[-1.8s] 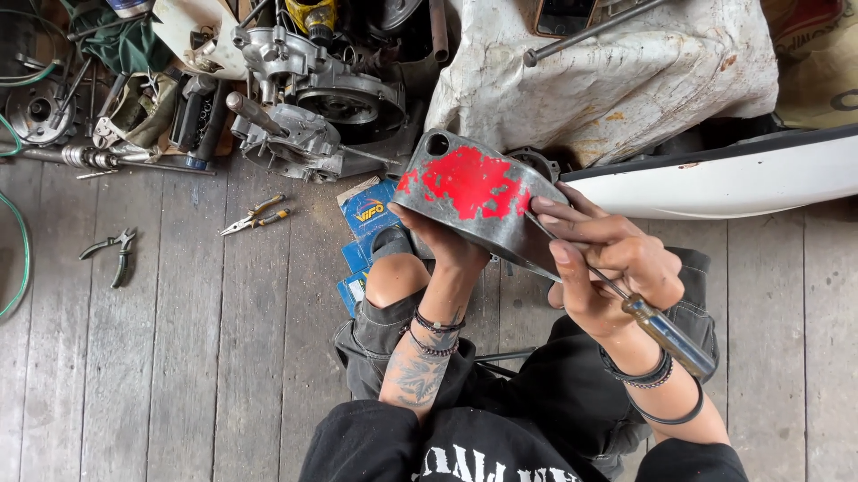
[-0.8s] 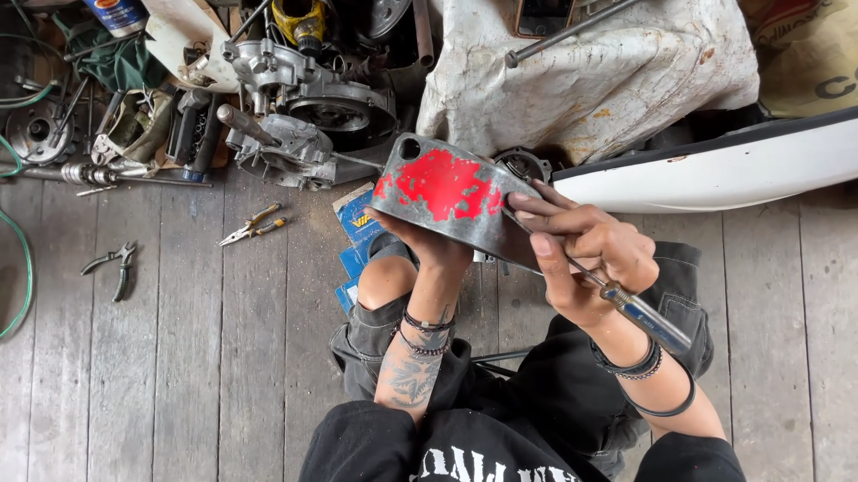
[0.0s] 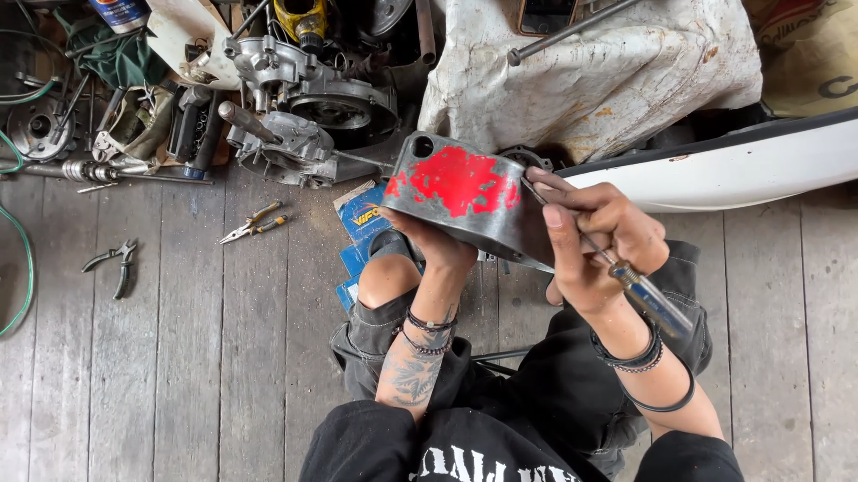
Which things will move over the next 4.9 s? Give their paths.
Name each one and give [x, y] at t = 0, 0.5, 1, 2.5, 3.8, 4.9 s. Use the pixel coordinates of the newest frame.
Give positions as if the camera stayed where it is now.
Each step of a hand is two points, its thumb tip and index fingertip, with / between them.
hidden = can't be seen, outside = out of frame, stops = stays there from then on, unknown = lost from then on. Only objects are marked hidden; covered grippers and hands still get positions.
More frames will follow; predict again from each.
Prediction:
screwdriver with translucent blue and amber handle: [617, 269] [613, 279] [613, 279] [628, 266] [608, 286] [609, 282]
right hand: [541, 213]/[569, 246] [532, 217]/[562, 254] [532, 222]/[558, 257] [538, 224]/[567, 246] [525, 235]/[551, 258] [525, 225]/[552, 254]

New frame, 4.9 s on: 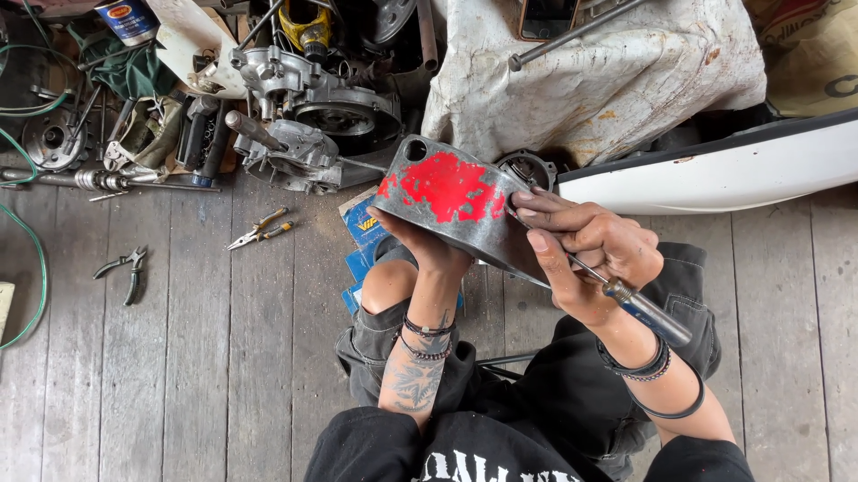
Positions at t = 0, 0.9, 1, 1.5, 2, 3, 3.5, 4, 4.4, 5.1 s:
gray metal engine cover with chipped red paint: [475, 208] [474, 204] [475, 203] [471, 205] [475, 208] [484, 224] [481, 214] [477, 207] stops
screwdriver with translucent blue and amber handle: [610, 285] [614, 282] [614, 281] [617, 281] [622, 277] [625, 301] [607, 294] [620, 278] stops
left hand: [369, 207]/[421, 167] [369, 203]/[421, 165] [367, 202]/[421, 164] [368, 210]/[420, 167] [367, 210]/[421, 168] [374, 240]/[444, 164] [383, 226]/[434, 173] [383, 218]/[427, 168] stops
right hand: [525, 229]/[553, 258] [526, 230]/[553, 255] [525, 229]/[552, 253] [531, 226]/[556, 254] [532, 225]/[559, 256] [543, 250]/[584, 269] [538, 234]/[577, 267] [544, 220]/[577, 255] [543, 210]/[581, 247] [539, 221]/[576, 254]

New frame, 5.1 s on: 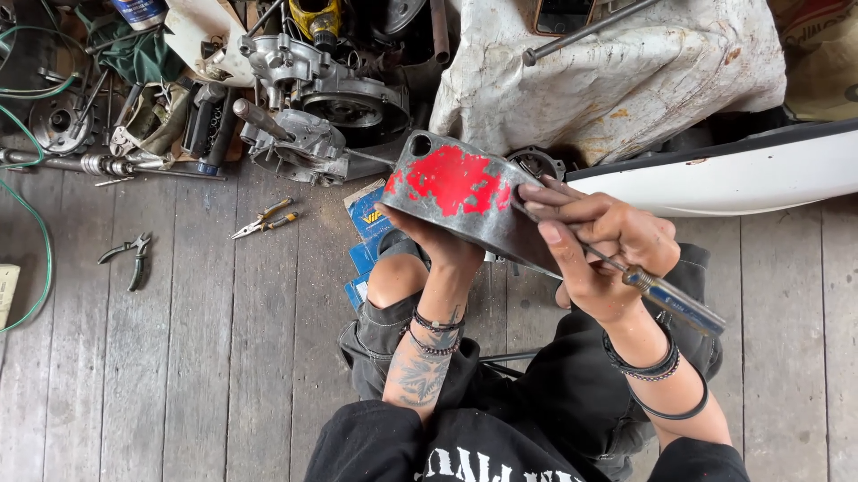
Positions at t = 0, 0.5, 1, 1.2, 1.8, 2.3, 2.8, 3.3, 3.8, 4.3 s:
gray metal engine cover with chipped red paint: [483, 199] [489, 198] [472, 209] [473, 212] [489, 218] [484, 221] [485, 220] [485, 221] [493, 223] [480, 229]
screwdriver with translucent blue and amber handle: [630, 274] [635, 261] [625, 287] [628, 285] [675, 279] [694, 293] [683, 315] [596, 334] [691, 309] [655, 325]
left hand: [386, 210]/[432, 160] [387, 210]/[432, 160] [379, 221]/[448, 155] [378, 224]/[441, 158] [369, 232]/[448, 160] [367, 233]/[458, 164] [364, 236]/[460, 162] [372, 227]/[434, 164] [373, 226]/[447, 155] [361, 232]/[464, 166]
right hand: [550, 218]/[586, 252] [556, 202]/[596, 239] [546, 232]/[581, 262] [547, 231]/[587, 261] [614, 231]/[634, 237] [629, 234]/[647, 247] [684, 294]/[624, 261] [554, 226]/[547, 187] [712, 290]/[710, 189] [628, 265]/[634, 262]

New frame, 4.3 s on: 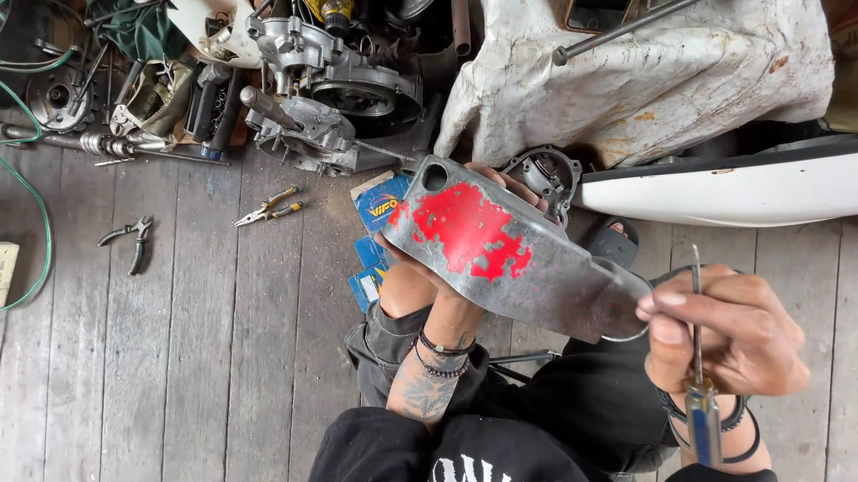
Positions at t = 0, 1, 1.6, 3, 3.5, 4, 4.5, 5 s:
gray metal engine cover with chipped red paint: [509, 254] [528, 246] [571, 224] [663, 308] [606, 249] [611, 211] [644, 210] [660, 206]
screwdriver with translucent blue and amber handle: [698, 375] [787, 337] [749, 303] [795, 381] [668, 335] [679, 308] [695, 335] [784, 407]
left hand: [381, 250]/[496, 186] [401, 240]/[504, 178] [481, 254]/[494, 163] [505, 186]/[521, 203] [628, 351]/[509, 127] [601, 236]/[485, 102] [633, 231]/[644, 118] [676, 239]/[617, 78]
right hand: [671, 307]/[677, 302] [761, 290]/[704, 244] [628, 359]/[753, 189] [685, 370]/[772, 235] [581, 299]/[748, 207] [578, 291]/[744, 186] [598, 292]/[802, 222] [751, 379]/[797, 251]

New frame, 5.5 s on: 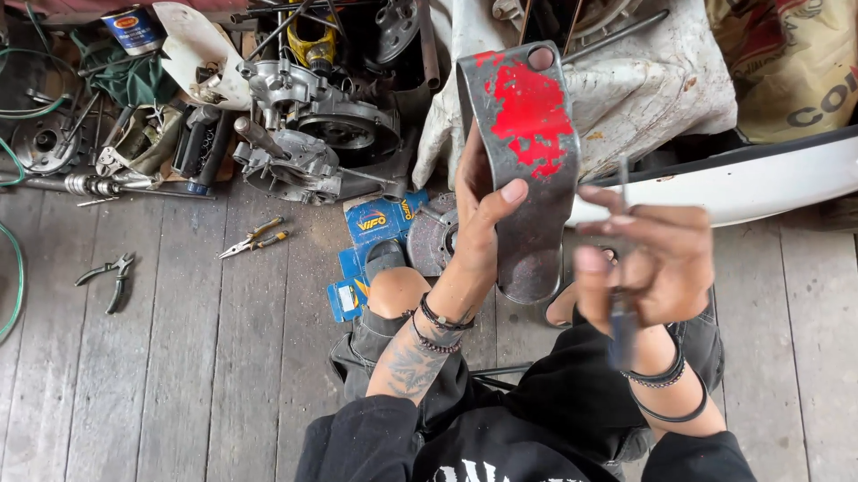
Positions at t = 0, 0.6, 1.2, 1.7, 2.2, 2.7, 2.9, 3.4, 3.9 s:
gray metal engine cover with chipped red paint: [528, 170] [502, 177] [501, 167] [503, 167] [497, 166] [498, 158] stops
screwdriver with translucent blue and amber handle: [622, 288] [620, 271] [574, 283] [579, 280] [562, 275] [563, 260] [562, 259] [567, 259] [563, 250]
left hand: [521, 184]/[515, 106] [480, 165]/[492, 130] [491, 188]/[489, 121] [493, 184]/[490, 118] [492, 178]/[475, 121] [495, 161]/[485, 104] [497, 160]/[489, 103] [516, 147]/[472, 100] [493, 159]/[457, 115]
right hand: [603, 248]/[622, 222] [573, 226]/[593, 228] [541, 224]/[569, 242] [541, 215]/[571, 247] [530, 203]/[554, 240] [531, 189]/[549, 229] [532, 184]/[545, 219] stops

